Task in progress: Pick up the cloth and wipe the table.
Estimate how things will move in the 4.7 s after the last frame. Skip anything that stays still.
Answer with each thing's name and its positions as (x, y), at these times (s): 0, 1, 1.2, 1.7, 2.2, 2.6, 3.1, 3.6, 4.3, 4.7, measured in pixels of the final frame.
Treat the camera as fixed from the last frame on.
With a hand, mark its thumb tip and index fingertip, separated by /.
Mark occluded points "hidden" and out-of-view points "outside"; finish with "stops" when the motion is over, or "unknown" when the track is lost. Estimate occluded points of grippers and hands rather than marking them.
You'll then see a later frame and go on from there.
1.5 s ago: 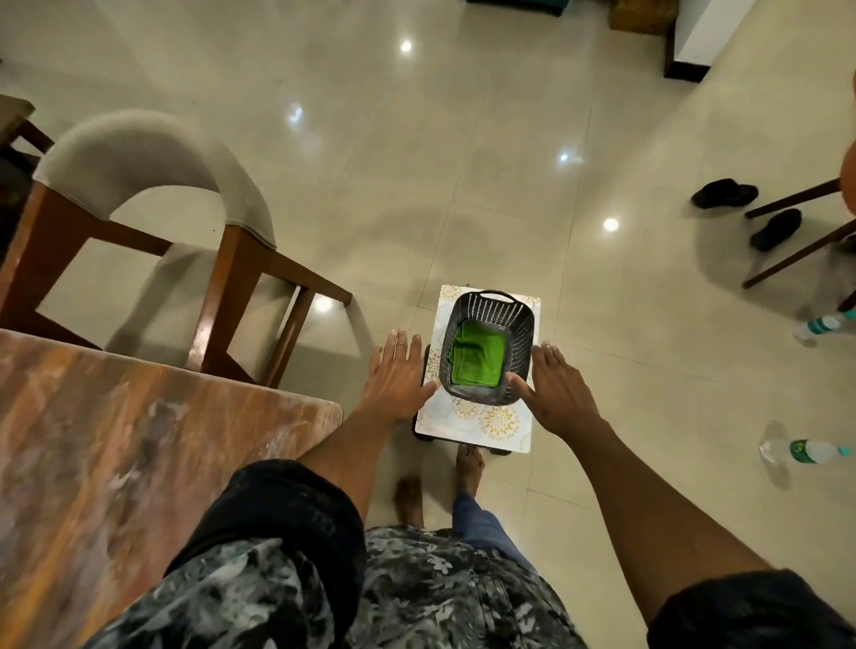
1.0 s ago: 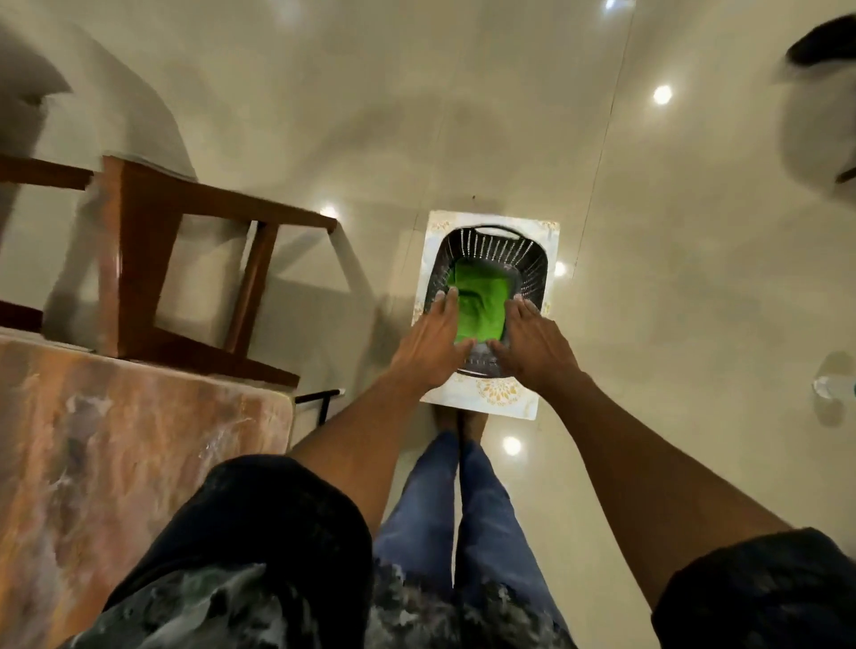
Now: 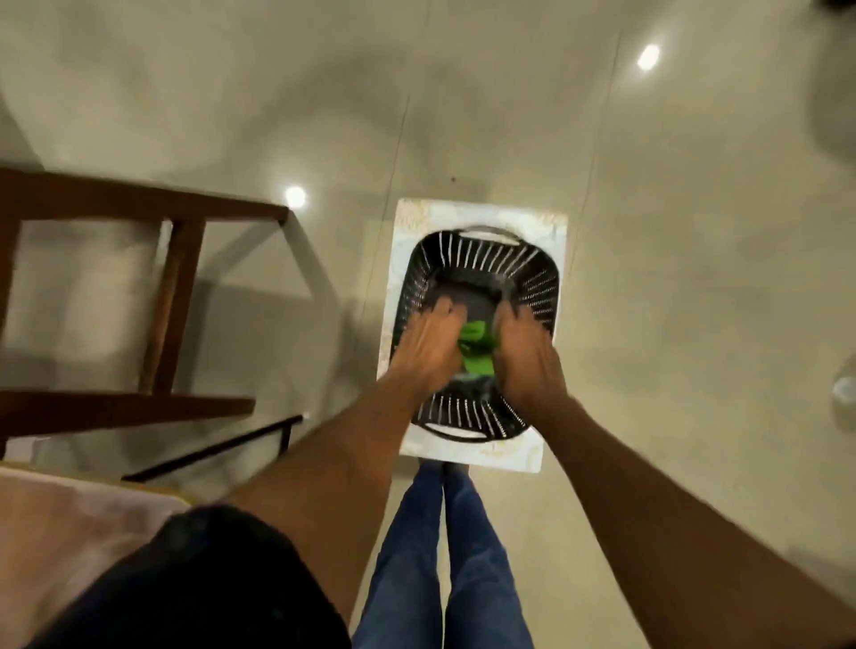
green cloth: (475, 348) (417, 224) (375, 237) (369, 372) (192, 552) outside outside outside outside outside
left hand: (448, 344)/(457, 316) (343, 133)/(311, 182) (251, 80)/(286, 184) (277, 350)/(283, 347) (132, 543)/(131, 558) outside outside outside outside outside
right hand: (497, 351)/(499, 313) (524, 160)/(568, 130) (442, 63)/(516, 69) (373, 375)/(336, 178) outside/(4, 590) outside outside outside outside outside

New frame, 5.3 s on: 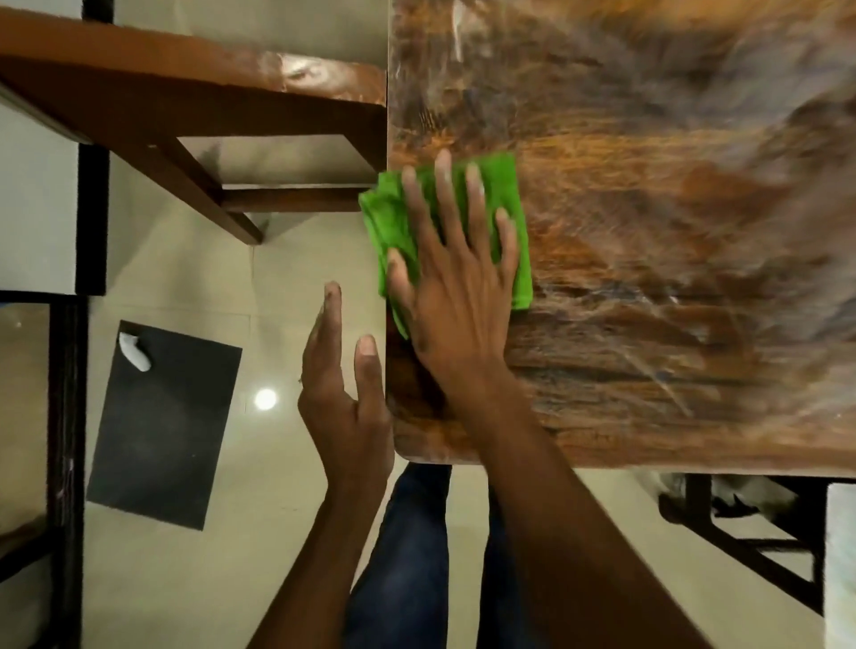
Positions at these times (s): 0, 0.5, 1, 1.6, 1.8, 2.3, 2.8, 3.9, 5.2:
green cloth: (448, 238) (483, 408) (554, 244) (574, 393) (546, 368) (536, 267) (621, 402) (635, 286) (724, 403)
left hand: (360, 341)/(332, 297) (376, 328)/(343, 279) (466, 269)/(451, 204) (320, 321)/(278, 282) (359, 345)/(341, 290) (421, 278)/(414, 228) (526, 254)/(503, 188) (530, 256)/(509, 185) (520, 256)/(510, 187)
right hand: (401, 251)/(424, 176) (445, 435)/(463, 371) (518, 223)/(546, 158) (534, 393)/(562, 328) (499, 360)/(527, 291) (513, 252)/(546, 185) (578, 396)/(622, 338) (600, 281)/(645, 214) (698, 405)/(753, 348)

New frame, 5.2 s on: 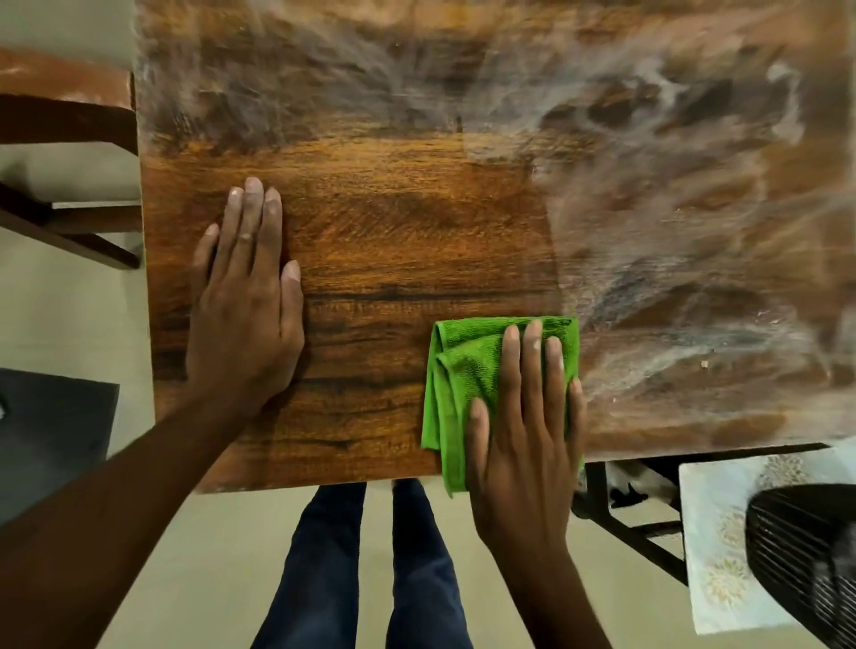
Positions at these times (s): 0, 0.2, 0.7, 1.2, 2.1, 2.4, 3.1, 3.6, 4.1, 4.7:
green cloth: (503, 396) (501, 310) (530, 356) (515, 246) (533, 292) (525, 188) (584, 189) (615, 396) (595, 187) (639, 297)
left hand: (285, 261)/(262, 188) (288, 260)/(262, 187) (303, 260)/(270, 185) (429, 253)/(409, 185) (428, 254)/(417, 183) (429, 253)/(416, 183) (445, 249)/(422, 179) (538, 241)/(522, 169) (524, 241)/(515, 174) (519, 240)/(518, 172)
right hand: (484, 401)/(523, 339) (482, 296)/(526, 234) (514, 357)/(553, 293) (484, 243)/(522, 172) (511, 282)/(548, 215) (514, 184)/(546, 120) (579, 175)/(609, 109) (594, 405)/(629, 341) (588, 175)/(616, 111) (631, 286)/(661, 220)

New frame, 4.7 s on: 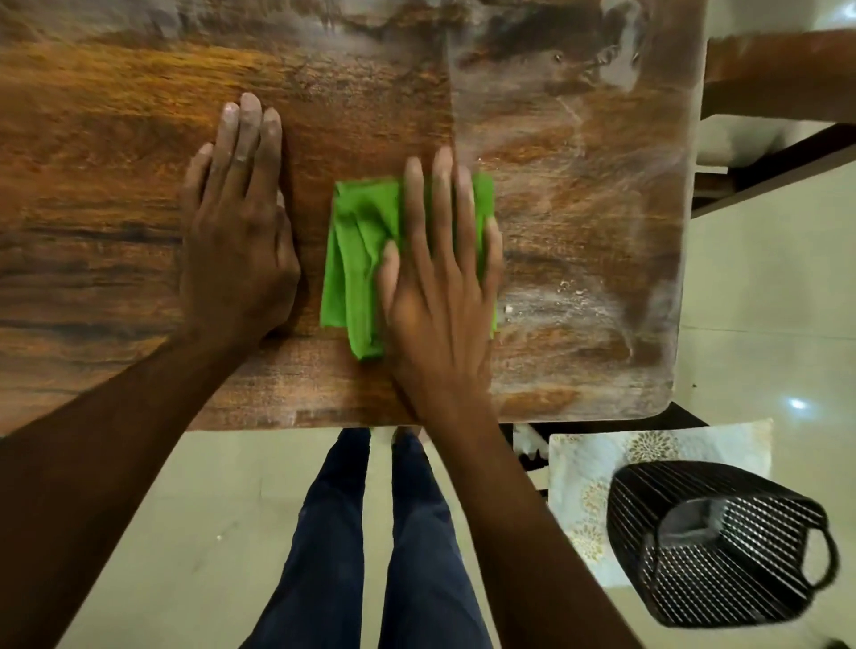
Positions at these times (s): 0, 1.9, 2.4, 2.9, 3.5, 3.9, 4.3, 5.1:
green cloth: (409, 260) (462, 120) (499, 203) (537, 286) (541, 122) (578, 334) (600, 122) (622, 268)
right hand: (400, 246)/(432, 172) (458, 96)/(489, 36) unknown

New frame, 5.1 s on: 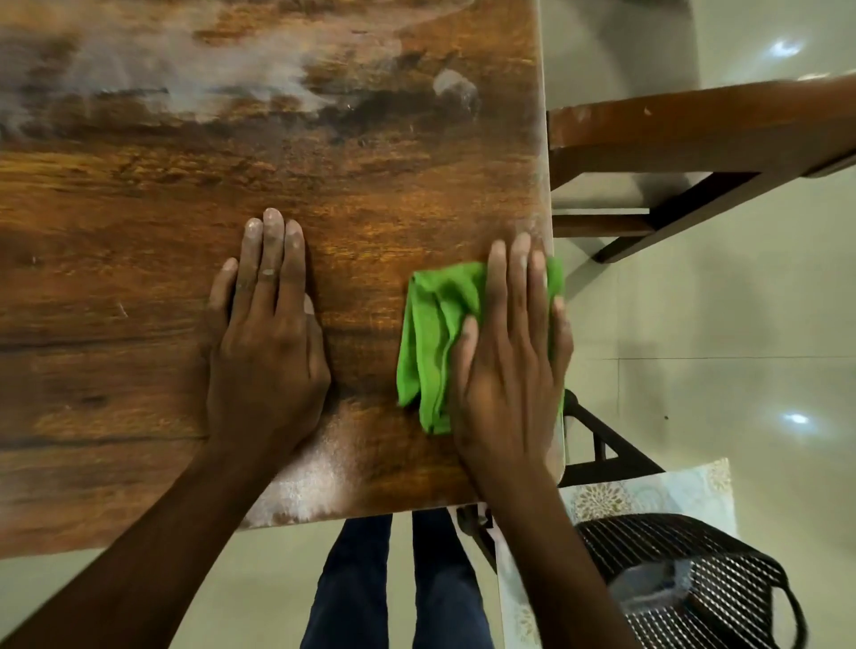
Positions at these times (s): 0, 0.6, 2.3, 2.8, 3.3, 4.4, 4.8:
green cloth: (480, 343) (510, 428) hidden outside (458, 432) (480, 295) (480, 295)
right hand: (476, 322)/(509, 253) (510, 433)/(534, 366) unknown

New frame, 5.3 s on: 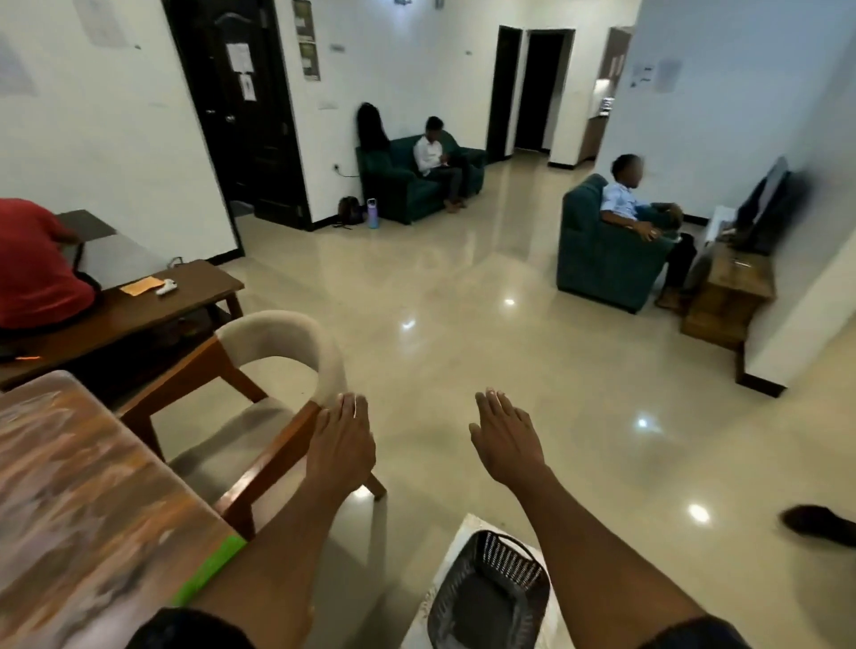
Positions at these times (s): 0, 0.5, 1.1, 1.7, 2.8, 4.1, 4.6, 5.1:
left hand: (364, 437)/(355, 405) (576, 486)/(562, 444) (642, 528)/(619, 488) (623, 422)/(600, 398) (579, 380)/(553, 366) (443, 375)/(418, 384) (398, 402)/(375, 416) (356, 429)/(336, 451)
right hand: (473, 421)/(482, 391) (709, 478)/(713, 447) (770, 541)/(761, 514) (744, 413)/(716, 406) (626, 360)/(615, 348) (445, 326)/(426, 335) (400, 337)/(379, 352) (345, 358)/(319, 370)

